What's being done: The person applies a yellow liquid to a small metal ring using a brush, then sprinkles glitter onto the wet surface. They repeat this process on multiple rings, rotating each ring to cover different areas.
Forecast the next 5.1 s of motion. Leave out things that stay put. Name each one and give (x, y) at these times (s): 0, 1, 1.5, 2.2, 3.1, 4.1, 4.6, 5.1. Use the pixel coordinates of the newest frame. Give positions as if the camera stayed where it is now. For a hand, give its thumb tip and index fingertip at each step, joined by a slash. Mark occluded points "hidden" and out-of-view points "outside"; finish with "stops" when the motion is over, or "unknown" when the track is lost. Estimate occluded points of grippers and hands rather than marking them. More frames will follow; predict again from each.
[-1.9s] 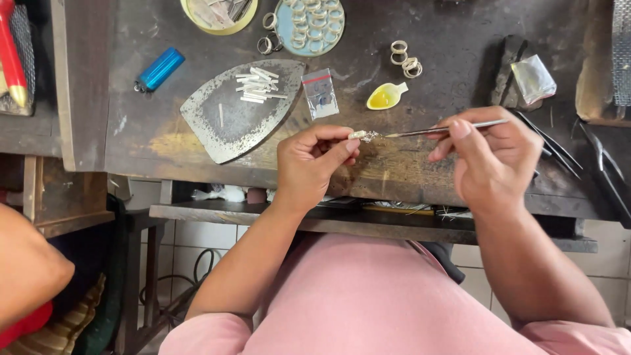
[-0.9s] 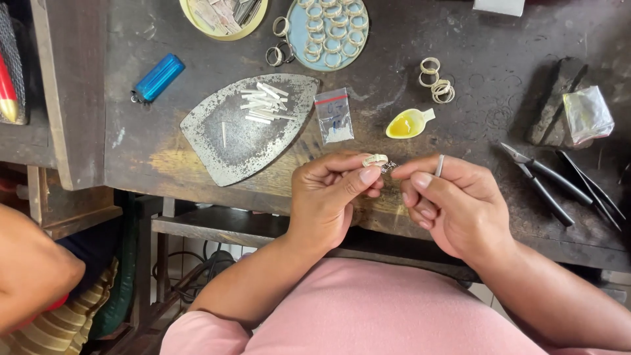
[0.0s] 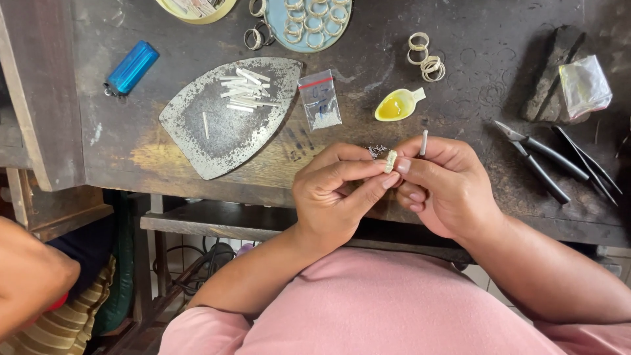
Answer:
patterned silver ring: (390, 162) (408, 154) stops
thin brown and silver paintbrush: (423, 152) (436, 144) (440, 140) (440, 137) (444, 144) (452, 144) stops
left hand: (391, 174)/(385, 165) (326, 317)/(369, 298) (265, 276)/(282, 305) outside/(433, 339) outside (358, 122)/(374, 136) (366, 127)/(369, 67) (350, 116)/(361, 131)
right hand: (398, 161)/(392, 167) (404, 161)/(405, 161) (407, 155)/(407, 158) (408, 146)/(406, 153) (413, 154)/(410, 158) (410, 143)/(408, 150) stops

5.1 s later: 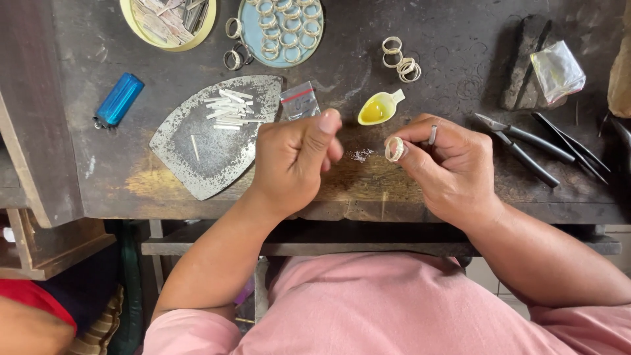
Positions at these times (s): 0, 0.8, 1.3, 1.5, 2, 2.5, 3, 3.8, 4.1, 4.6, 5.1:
patterned silver ring: (393, 149) (392, 150) (392, 150) (391, 157) (381, 167) (352, 125) (347, 125) (347, 116) (347, 114) (348, 118) (348, 122)
thin brown and silver paintbrush: (432, 141) (429, 142) (430, 144) (432, 155) (417, 176) (460, 125) (437, 97) (428, 93) (429, 94) (441, 96) (438, 102)
left hand: (330, 123)/(345, 136) (347, 126)/(341, 70) (342, 130)/(340, 159) (357, 136)/(332, 66) (375, 164)/(384, 128) (351, 116)/(358, 106) (345, 115)/(351, 107) (343, 104)/(346, 100) (342, 102)/(346, 99) (344, 107)/(349, 101) (347, 113)/(351, 107)
right hand: (391, 143)/(391, 150) (389, 143)/(388, 150) (390, 144)/(389, 150) (393, 146)/(391, 145) (392, 152)/(383, 151) (459, 118)/(428, 101) (441, 96)/(428, 91) (421, 90)/(422, 91) (421, 90)/(423, 90) (436, 93)/(438, 94) (432, 101)/(432, 98)

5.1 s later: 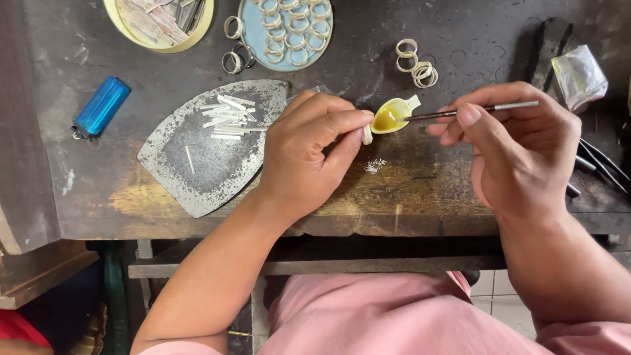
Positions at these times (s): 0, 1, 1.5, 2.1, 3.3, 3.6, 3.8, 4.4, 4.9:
thin brown and silver paintbrush: (465, 111) (463, 106) (450, 128) (449, 128) (452, 107) (468, 103) (468, 112) (450, 128) (451, 129)
right hand: (460, 110)/(459, 106) (460, 104)/(458, 104) (454, 134)/(446, 122) (453, 135)/(446, 120) (441, 104)/(442, 100) (459, 98)/(459, 100) (470, 110)/(463, 109) (453, 136)/(446, 119) (451, 135)/(445, 121)

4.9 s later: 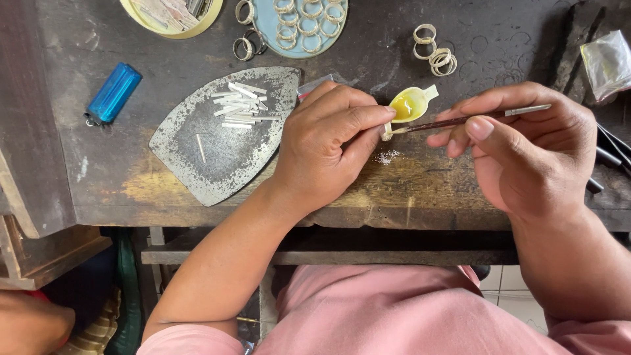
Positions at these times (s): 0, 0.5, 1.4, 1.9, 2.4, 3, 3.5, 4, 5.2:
patterned silver ring: (386, 130) (386, 130) (386, 132) (387, 131) (386, 131) (376, 114) (373, 111) (380, 122) (383, 118)
thin brown and silver paintbrush: (471, 118) (470, 119) (472, 119) (471, 118) (471, 118) (492, 112) (503, 135) (533, 172) (470, 175)
left hand: (380, 114)/(392, 113) (380, 114)/(392, 113) (381, 116)/(393, 115) (381, 116)/(394, 115) (381, 117)/(394, 114) (369, 103)/(378, 96) (365, 103)/(376, 95) (370, 110)/(384, 106) (378, 104)/(384, 103)
right hand: (471, 125)/(465, 110) (469, 125)/(466, 109) (471, 123)/(467, 110) (470, 122)/(465, 112) (474, 122)/(468, 112) (499, 112)/(493, 102) (513, 128)/(483, 127) (503, 161)/(473, 159) (481, 164)/(439, 154)

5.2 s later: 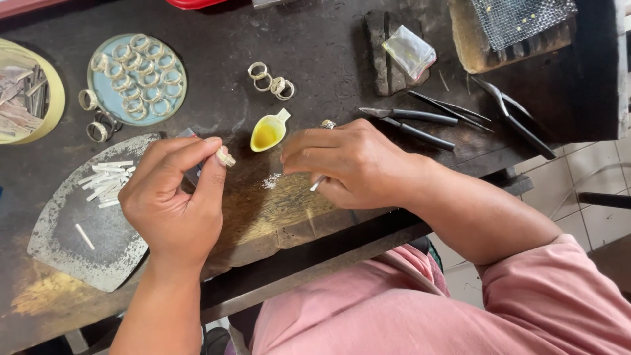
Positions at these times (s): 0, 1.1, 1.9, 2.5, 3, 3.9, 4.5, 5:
patterned silver ring: (225, 157) (213, 160) (214, 159) (214, 159) (217, 160) (237, 170) (247, 193) (242, 191)
thin brown and silver paintbrush: (321, 178) (320, 188) (323, 190) (328, 179) (323, 183) (326, 138) (318, 156) (316, 156)
left hand: (216, 147)/(217, 145) (204, 150)/(205, 148) (205, 149)/(205, 147) (207, 149)/(205, 146) (213, 152)/(207, 145) (236, 161)/(230, 157) (245, 185)/(244, 182) (240, 183)/(239, 179)
right hand: (328, 166)/(288, 170) (317, 172)/(261, 164) (323, 177)/(267, 174) (321, 165)/(270, 163) (317, 170)/(268, 172) (321, 146)/(318, 132) (309, 153)/(316, 152) (308, 153)/(313, 155)

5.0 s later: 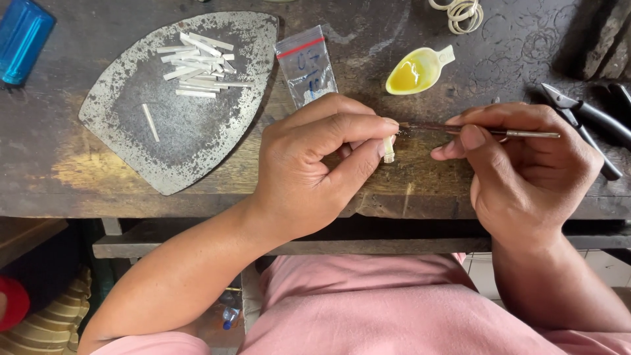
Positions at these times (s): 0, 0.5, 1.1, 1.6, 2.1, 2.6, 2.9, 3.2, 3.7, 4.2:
patterned silver ring: (388, 148) (382, 143) (382, 143) (382, 145) (383, 145) (390, 161) (395, 170) (396, 172) stops
thin brown and silver paintbrush: (476, 130) (470, 131) (467, 132) (466, 134) (466, 136) (491, 141) (496, 154) (490, 156) stops
left hand: (386, 135)/(396, 132) (379, 129)/(388, 126) (377, 132)/(387, 126) (378, 133)/(390, 127) (379, 130)/(390, 128) (386, 147)/(399, 145) (390, 156)/(406, 157) stops
right hand: (468, 121)/(470, 125) (462, 122)/(466, 125) (457, 124)/(460, 126) (457, 127)/(459, 128) (453, 128)/(459, 128) (497, 138)/(488, 141) (516, 156)/(488, 153) (504, 157)/(480, 153) (495, 159)/(481, 147) (489, 163)/(483, 142)

